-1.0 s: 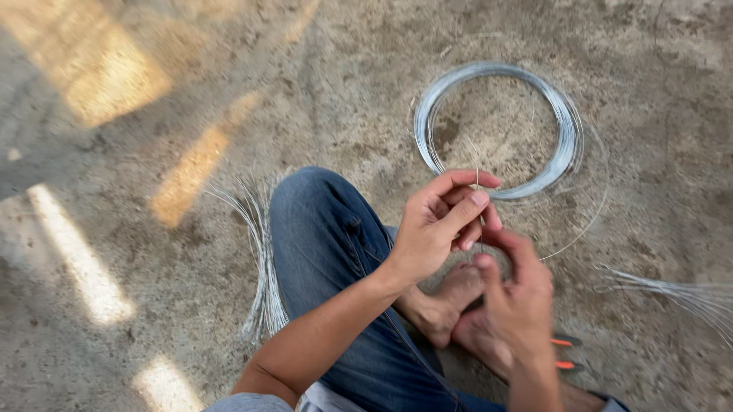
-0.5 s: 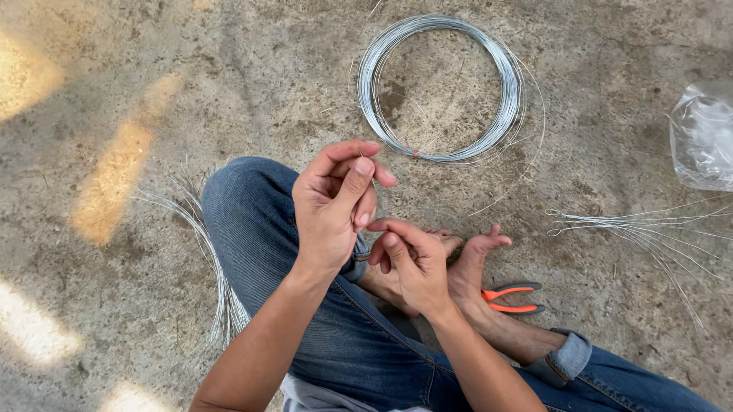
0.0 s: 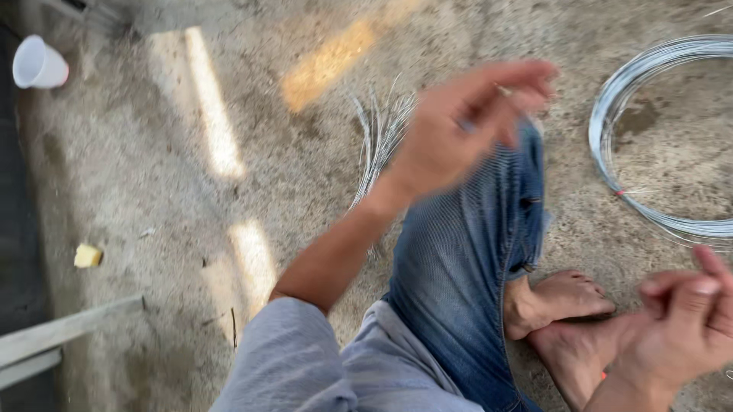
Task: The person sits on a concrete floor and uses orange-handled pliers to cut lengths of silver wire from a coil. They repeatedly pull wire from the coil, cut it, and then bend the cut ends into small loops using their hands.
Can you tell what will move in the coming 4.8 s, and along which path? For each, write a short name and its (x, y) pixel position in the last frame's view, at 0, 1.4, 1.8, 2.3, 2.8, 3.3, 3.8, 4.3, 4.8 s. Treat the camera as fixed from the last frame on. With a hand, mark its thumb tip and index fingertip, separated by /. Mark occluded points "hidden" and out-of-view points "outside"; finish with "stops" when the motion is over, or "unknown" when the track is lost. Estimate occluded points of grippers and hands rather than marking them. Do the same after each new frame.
bundle of cut silver wires: (376, 154) (376, 154) (376, 154) (363, 167) (381, 177) (392, 200) (384, 193) (362, 198) (361, 184)
few cut silver wire strands: hidden hidden hidden hidden hidden hidden hidden (368, 258) (548, 223)
left hand: (521, 112)/(537, 77) (321, 203)/(320, 200) (341, 198)/(339, 201) (365, 249)/(377, 235) (351, 233)/(357, 226) (340, 251)/(344, 237) (363, 262)/(372, 242) (367, 243)/(366, 222) (357, 218)/(352, 202)
right hand: (696, 297)/(679, 285) (543, 239)/(546, 229) (543, 241)/(551, 227) (569, 226)/(594, 215) (355, 275)/(347, 252) (355, 266)/(355, 250) (345, 257)/(347, 239) (382, 312)/(384, 309) outside

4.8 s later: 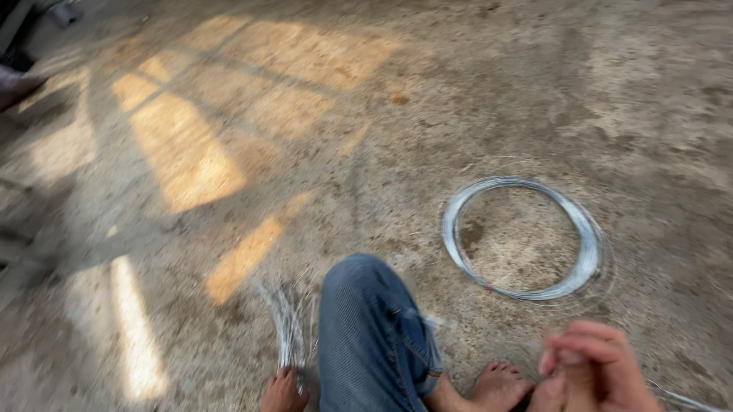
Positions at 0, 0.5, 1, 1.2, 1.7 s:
bundle of cut silver wires: (289, 343) (329, 287) stops
few cut silver wire strands: (419, 309) (551, 199) (482, 204) (435, 186) hidden
left hand: (294, 386)/(286, 370) (443, 251)/(459, 230) (484, 168)/(495, 160) (419, 118)/(431, 108) (415, 136)/(426, 127)
right hand: (554, 359)/(562, 347) (584, 305)/(581, 289) (513, 302)/(509, 295) (493, 310)/(489, 304) (487, 320)/(481, 312)

